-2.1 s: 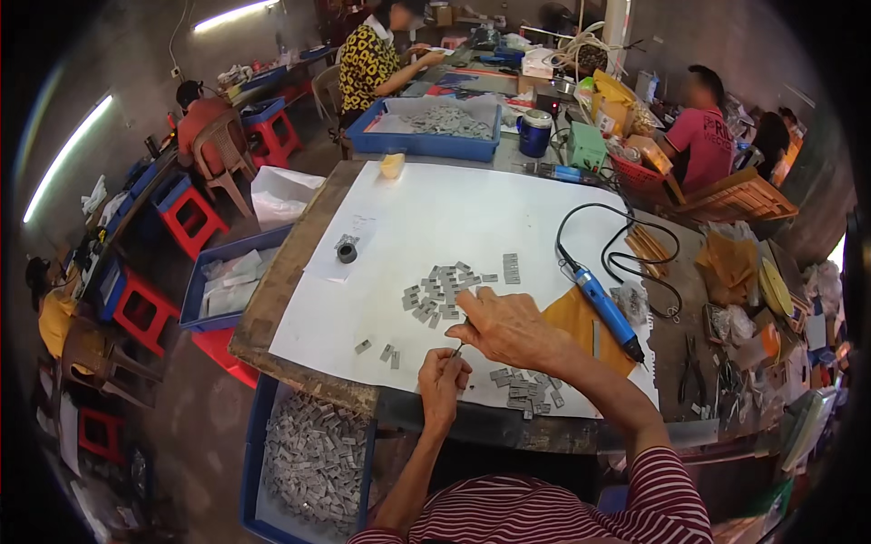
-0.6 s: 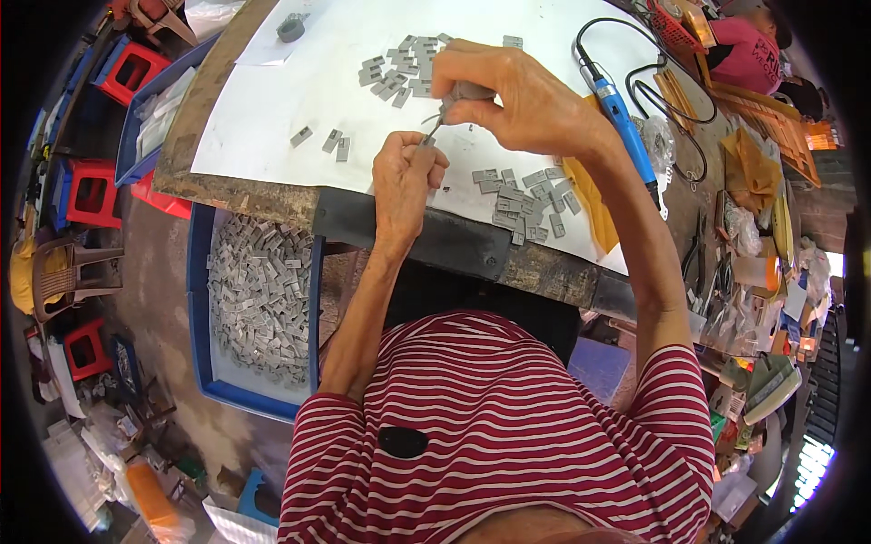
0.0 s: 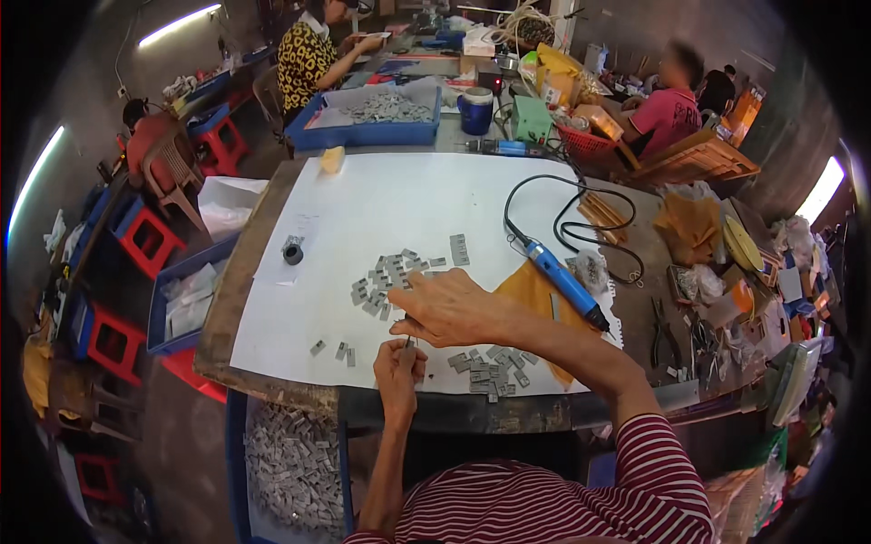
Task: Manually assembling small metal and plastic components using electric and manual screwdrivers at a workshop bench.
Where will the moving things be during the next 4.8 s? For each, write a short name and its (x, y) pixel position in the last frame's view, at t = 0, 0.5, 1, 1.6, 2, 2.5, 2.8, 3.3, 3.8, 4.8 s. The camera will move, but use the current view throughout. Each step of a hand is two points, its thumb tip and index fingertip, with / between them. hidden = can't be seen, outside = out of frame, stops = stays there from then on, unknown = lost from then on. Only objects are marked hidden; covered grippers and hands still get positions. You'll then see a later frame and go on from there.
manual screwdriver with gray wrapped handle: (411, 320) (411, 313) (408, 307) (408, 306) (411, 309) (415, 297) (410, 313) stops
right hand: (402, 331)/(411, 306) (419, 322)/(392, 313) (409, 316)/(401, 300) (396, 314)/(410, 293) (415, 325)/(405, 311) (410, 314)/(409, 294) (410, 320)/(406, 304) (413, 322)/(406, 307) (416, 330)/(403, 311) (409, 318)/(393, 304)

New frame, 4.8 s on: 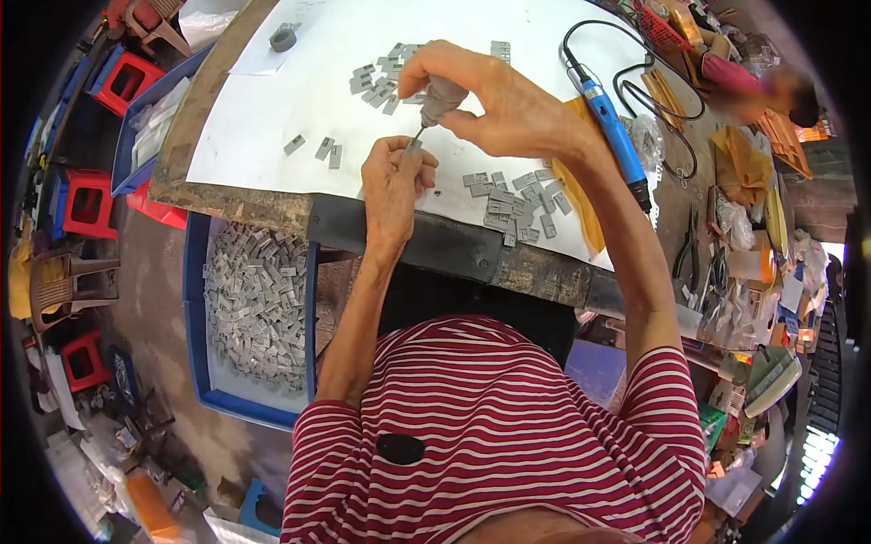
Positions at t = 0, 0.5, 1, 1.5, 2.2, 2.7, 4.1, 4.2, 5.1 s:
manual screwdriver with gray wrapped handle: (438, 101) (445, 108) (485, 147) (493, 170) (486, 182) (478, 190) (476, 180) (476, 179) (493, 180)
right hand: (432, 111)/(412, 87) (435, 122)/(422, 98) (494, 165)/(479, 140) (498, 188)/(482, 162) (475, 193)/(480, 168) (481, 192)/(474, 179) (482, 213)/(468, 184) (482, 212)/(467, 184) (502, 153)/(480, 163)

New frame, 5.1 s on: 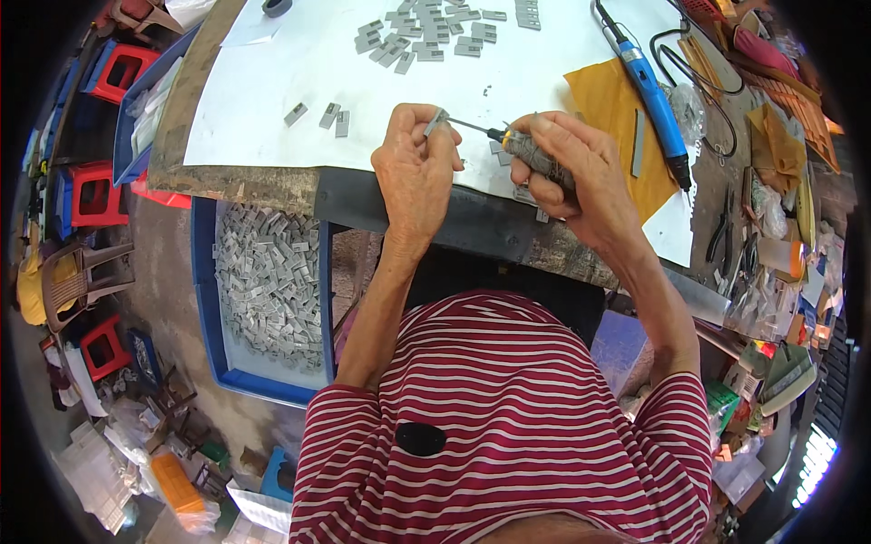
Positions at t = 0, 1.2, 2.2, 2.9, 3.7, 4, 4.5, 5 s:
manual screwdriver with gray wrapped handle: (528, 151) (522, 152) (528, 174) (524, 167) (533, 142) (542, 148) (555, 159) (556, 145)
small gray rectangular component: (435, 122) (435, 123) (438, 119) (436, 118) (482, 146) (492, 151) (504, 175) (500, 146)
left hand: (441, 125)/(442, 122) (437, 132)/(438, 124) (442, 124)/(439, 114) (426, 120)/(435, 111) (465, 137)/(476, 137) (477, 142)/(488, 144) (491, 157)/(504, 163) (490, 140)/(501, 140)
right hand: (539, 121)/(511, 131) (500, 169)/(514, 140) (521, 142)/(497, 158) (515, 138)/(502, 166) (499, 151)/(489, 139) (506, 159)/(497, 141) (515, 186)/(518, 167) (515, 155)/(515, 138)

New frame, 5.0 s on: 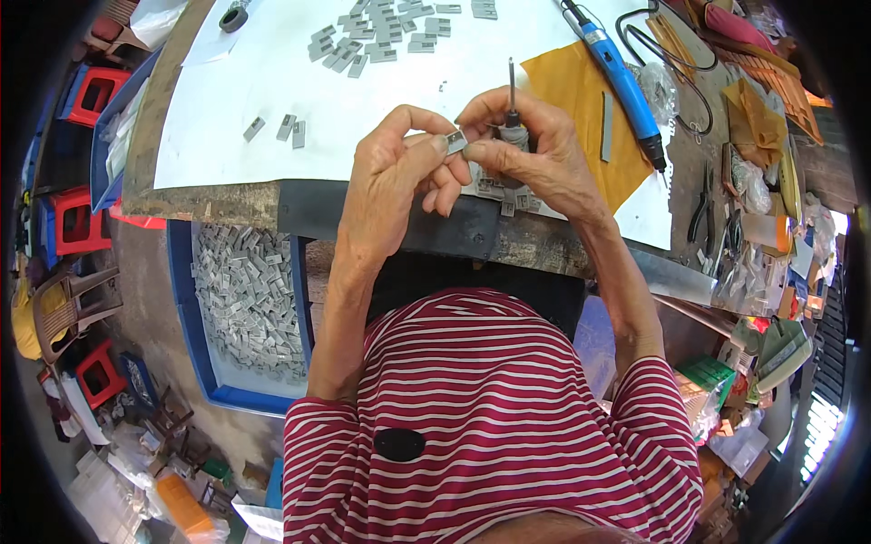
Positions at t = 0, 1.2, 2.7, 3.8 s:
manual screwdriver with gray wrapped handle: (513, 135) (510, 136) (496, 157) (459, 165)
small gray rectangular component: (455, 141) (457, 144) (382, 105) (389, 109)
left hand: (443, 136)/(455, 135) (446, 143)/(451, 136) (374, 108)/(386, 102) (385, 110)/(399, 105)
right hand: (471, 149)/(470, 132) (471, 132)/(467, 142) (483, 120)/(441, 116) (439, 134)/(416, 137)

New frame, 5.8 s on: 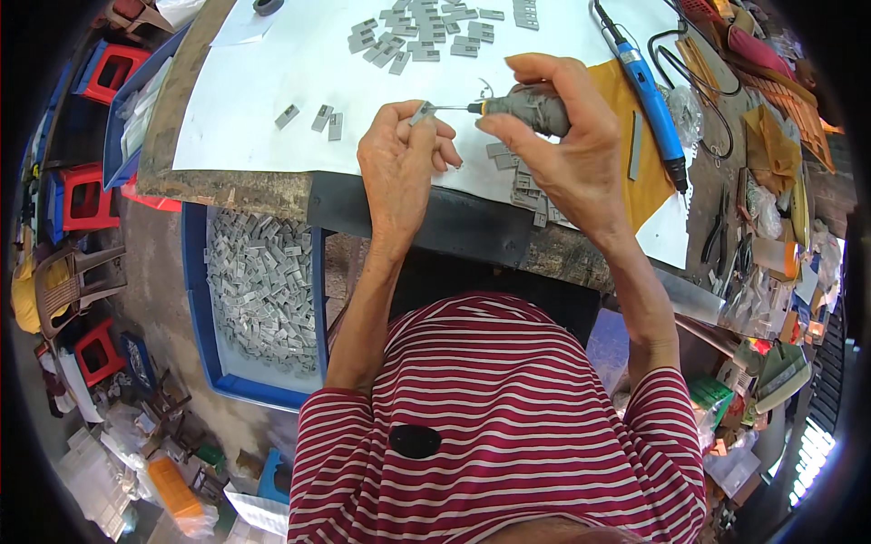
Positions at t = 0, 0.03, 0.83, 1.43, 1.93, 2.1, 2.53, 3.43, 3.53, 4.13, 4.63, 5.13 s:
manual screwdriver with gray wrapped handle: (514, 109) (514, 109) (488, 54) (486, 86) (526, 131) (529, 147) (580, 139) (550, 160) (552, 161) (556, 171) (546, 178) (551, 169)
small gray rectangular component: (422, 113) (422, 113) (422, 109) (424, 108) (431, 111) (436, 111) (442, 111) (502, 147) (504, 148) (502, 149) (497, 152) (500, 158)
left hand: (430, 119)/(435, 114) (429, 119)/(435, 114) (424, 113)/(432, 110) (416, 103)/(429, 107) (420, 100)/(433, 106) (421, 99)/(437, 106) (431, 103)/(449, 110) (492, 127)/(504, 146) (494, 128)/(506, 147) (487, 134)/(512, 146) (487, 140)/(506, 153) (491, 151)/(504, 156)
right hand: (496, 125)/(514, 70) (496, 125)/(509, 71) (448, 59)/(479, 15) (465, 121)/(465, 74) (512, 165)/(497, 142) (517, 173)/(499, 160) (565, 158)/(566, 121) (516, 159)/(511, 136) (516, 159)/(514, 137) (518, 162)/(520, 146) (511, 168)/(512, 152) (512, 166)/(513, 155)

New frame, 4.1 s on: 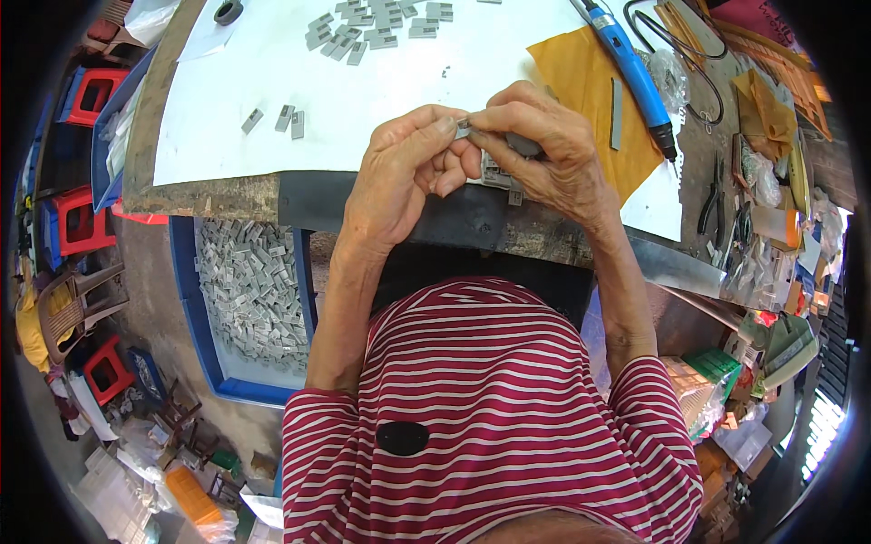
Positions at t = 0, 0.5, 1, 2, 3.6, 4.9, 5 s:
manual screwdriver with gray wrapped handle: (523, 146) (513, 154) (518, 144) (513, 141) (556, 150) stops
small gray rectangular component: (463, 128) (458, 132) (463, 138) (464, 139) (444, 125) (425, 118) (425, 118)
left hand: (445, 114)/(474, 124) (445, 120)/(469, 132) (452, 132)/(469, 136) (453, 132)/(461, 135) (436, 127)/(442, 119) (424, 119)/(432, 109) (422, 118)/(431, 109)
right hand: (481, 140)/(481, 123) (475, 147)/(473, 130) (476, 145)/(477, 133) (479, 136)/(479, 136) (569, 102)/(537, 115) (565, 165)/(573, 136) (565, 163)/(573, 134)

